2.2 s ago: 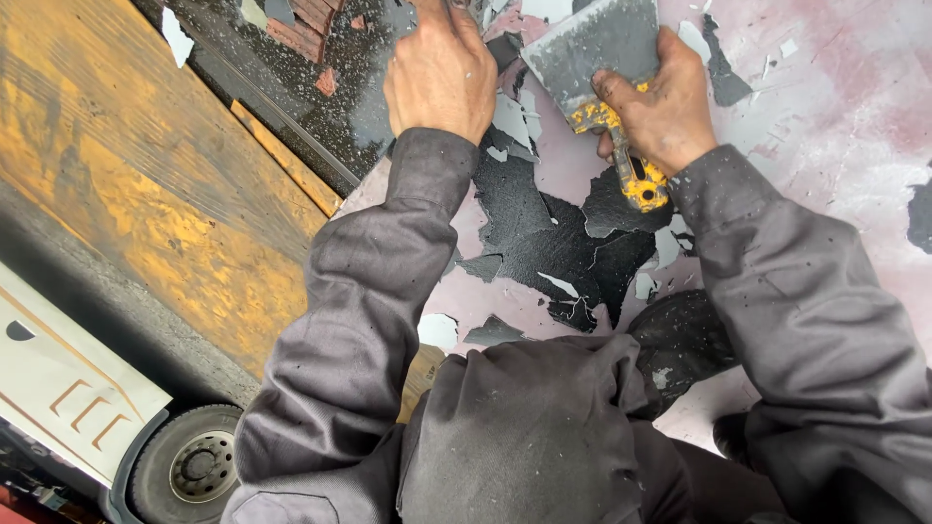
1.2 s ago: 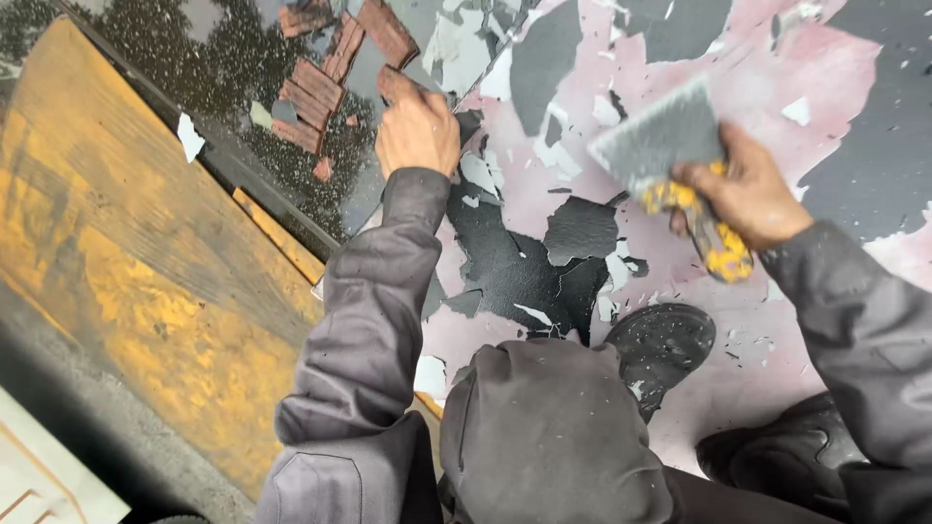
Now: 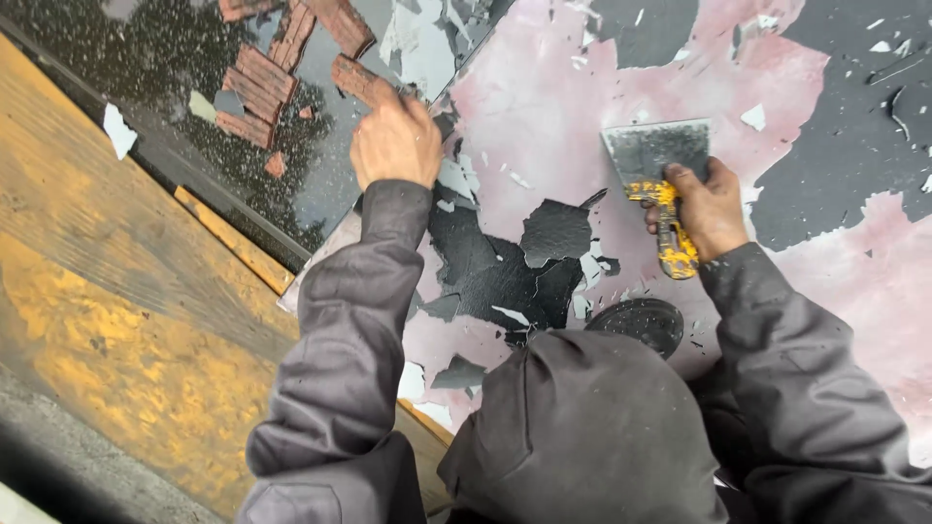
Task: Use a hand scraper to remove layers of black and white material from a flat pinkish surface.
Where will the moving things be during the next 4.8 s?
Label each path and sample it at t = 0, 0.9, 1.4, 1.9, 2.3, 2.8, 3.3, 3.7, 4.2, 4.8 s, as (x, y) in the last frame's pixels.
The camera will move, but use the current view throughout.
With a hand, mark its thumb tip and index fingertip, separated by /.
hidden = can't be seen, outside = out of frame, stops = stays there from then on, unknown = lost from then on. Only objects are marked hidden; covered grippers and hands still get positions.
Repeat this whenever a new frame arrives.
wide metal scraper with yellow handle: (661, 182) (732, 165) outside (893, 278) (817, 183) (782, 232) (765, 191) (881, 170) (743, 136) (811, 157)
left hand: (411, 95)/(396, 99) (418, 80)/(396, 89) (413, 89)/(389, 94) (426, 85)/(400, 90) (433, 82)/(409, 92) (557, 130)/(534, 100) (795, 156)/(759, 167) (906, 147)/(885, 153) (769, 124)/(761, 119) (834, 135)/(829, 131)
right hand: (675, 156)/(679, 156) (745, 160)/(773, 136) outside (891, 274)/(906, 265) (818, 191)/(831, 177) (816, 213)/(785, 215) (797, 177)/(767, 176) (898, 172)/(865, 168) (746, 247)/(731, 243) (838, 229)/(807, 234)

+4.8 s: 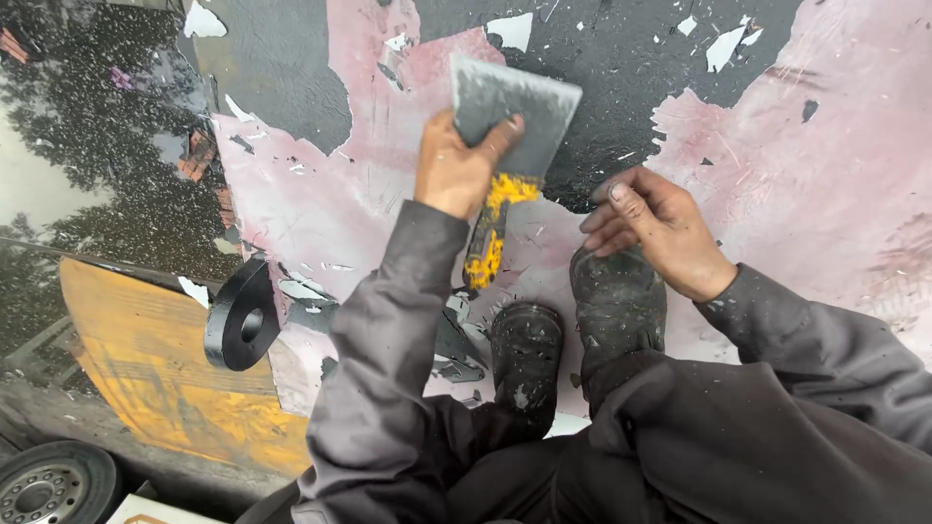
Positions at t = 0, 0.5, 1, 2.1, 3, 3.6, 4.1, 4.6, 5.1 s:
wide metal scraper with yellow handle: (507, 157) (483, 116) (518, 84) (669, 187) (746, 148) (685, 152) (796, 168) (697, 184) (740, 117)
left hand: (512, 122)/(513, 114) (494, 85)/(478, 75) (517, 72)/(501, 45) (685, 162)/(682, 158) (697, 132)/(703, 128) (626, 131)/(638, 129) (688, 203)/(692, 216) (341, 96)/(349, 123) (334, 255)/(333, 256)
right hand: (611, 202)/(595, 213) (573, 235)/(566, 236) (556, 247)/(550, 249) (676, 210)/(675, 179) (744, 145)/(788, 117) (667, 145)/(703, 112) (767, 155)/(807, 118) (677, 182)/(698, 140) (751, 101)/(785, 54)

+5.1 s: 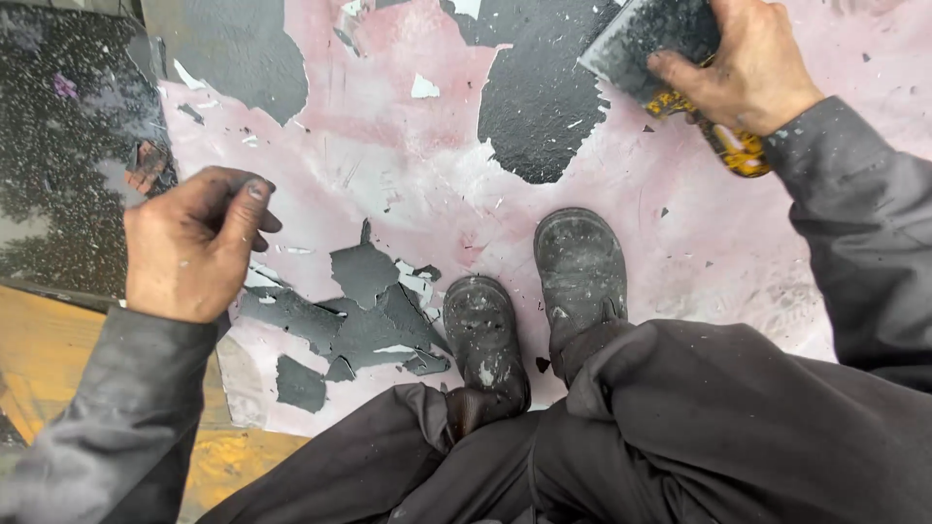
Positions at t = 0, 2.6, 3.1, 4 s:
wide metal scraper with yellow handle: (671, 73) (784, 134) (763, 240) outside
left hand: (262, 197)/(264, 202) (230, 240)/(247, 247) (381, 207)/(391, 213) (556, 176)/(561, 149)
right hand: (681, 56)/(707, 6) (779, 105)/(801, 65) (768, 239)/(776, 201) outside

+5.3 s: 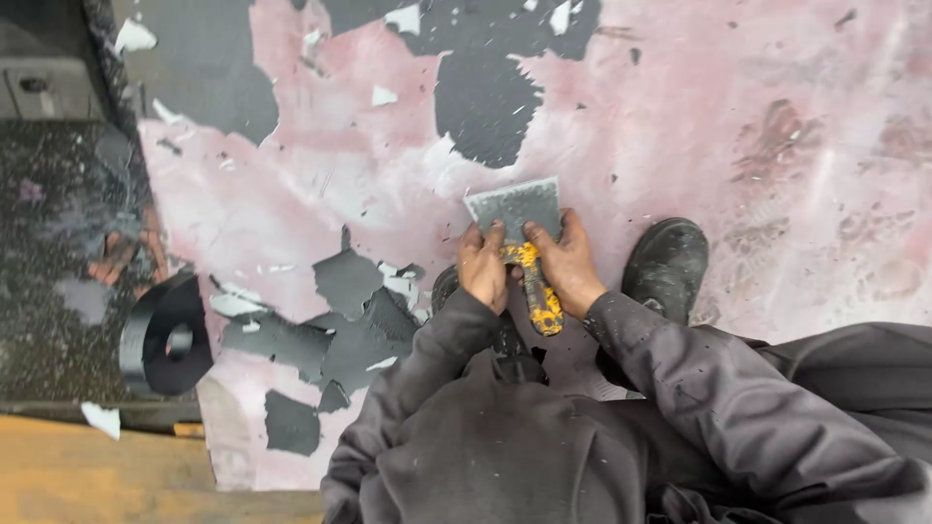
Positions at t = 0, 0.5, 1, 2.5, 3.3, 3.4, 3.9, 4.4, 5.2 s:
wide metal scraper with yellow handle: (524, 242) (526, 227) (522, 220) (507, 240) (490, 216) (493, 217) (488, 216) (494, 210) (473, 222)
left hand: (497, 223)/(503, 220) (502, 202)/(506, 200) (503, 189)/(507, 189) (485, 206)/(488, 207) (474, 172)/(473, 192) (471, 171)/(471, 186) (474, 167)/(470, 179) (476, 170)/(478, 175) (457, 183)/(455, 192)
right hand: (528, 225)/(540, 215) (531, 209)/(534, 205) (529, 202)/(534, 194) (520, 227)/(520, 222) (502, 204)/(503, 202) (503, 197)/(503, 193) (500, 199)/(499, 196) (508, 195)/(515, 181) (481, 223)/(480, 225)

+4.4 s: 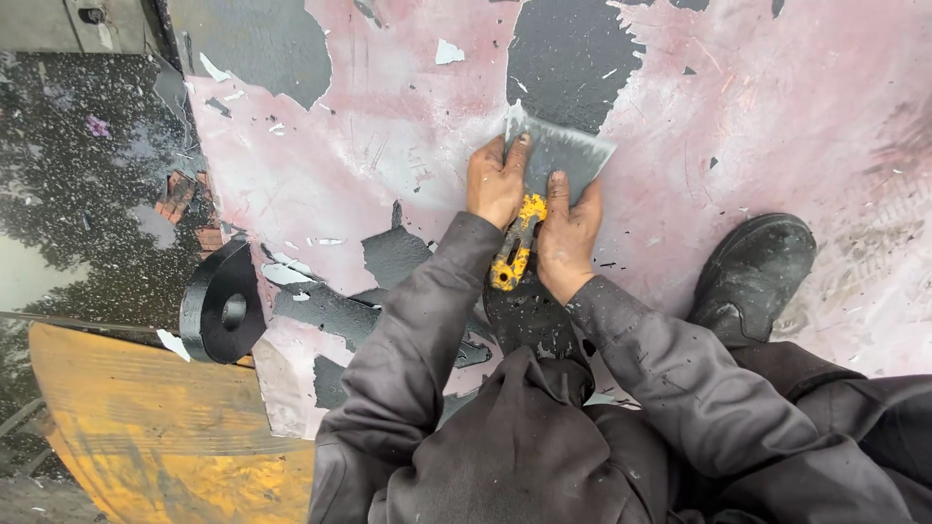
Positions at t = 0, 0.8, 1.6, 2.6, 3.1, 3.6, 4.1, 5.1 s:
wide metal scraper with yellow handle: (540, 186) (514, 197) (498, 166) (486, 131) (523, 160) (579, 202) (534, 195) (568, 170)
left hand: (525, 136)/(527, 140) (501, 150)/(499, 157) (501, 94)/(482, 117) (467, 83)/(466, 97) (489, 121)/(498, 116) (510, 148)/(505, 154) (517, 235)/(497, 205) (542, 222)/(538, 206)
right hand: (559, 174)/(571, 154) (523, 201)/(522, 200) (509, 169)/(495, 182) (492, 145)/(498, 157) (528, 174)/(530, 161) (584, 189)/(596, 179) (545, 196)/(547, 192) (578, 168)/(580, 154)

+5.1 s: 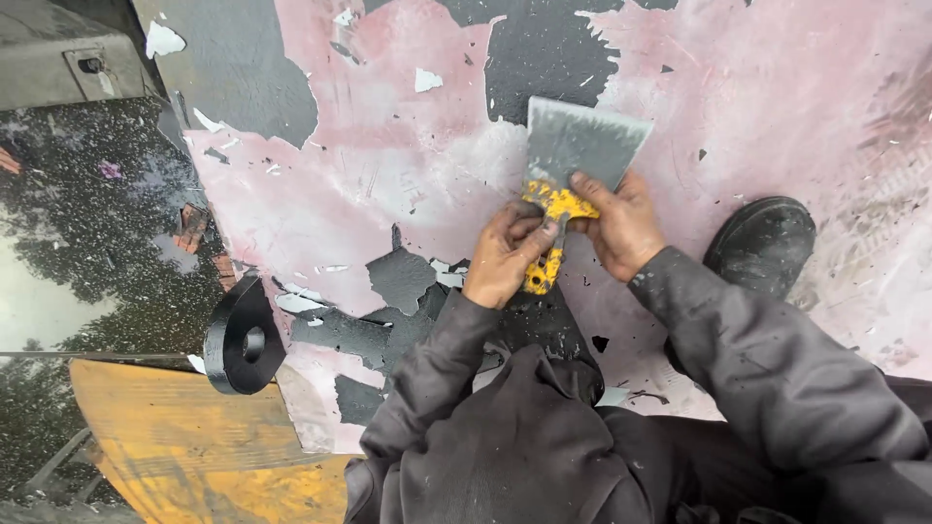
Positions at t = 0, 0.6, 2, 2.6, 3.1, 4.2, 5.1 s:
wide metal scraper with yellow handle: (571, 179) (547, 203) (513, 89) (526, 187) (476, 168) (499, 148) (492, 208)
left hand: (549, 228)/(545, 214) (525, 161)/(535, 165) (464, 64)/(479, 78) (499, 137)/(505, 157) (486, 104)/(485, 110) (521, 93)/(491, 75) (337, 247)/(338, 235)
right hand: (580, 176)/(581, 164) (555, 189)/(567, 182) (513, 52)/(518, 36) (535, 163)/(541, 162) (495, 153)/(482, 160) (516, 143)/(490, 142) (494, 203)/(495, 195)

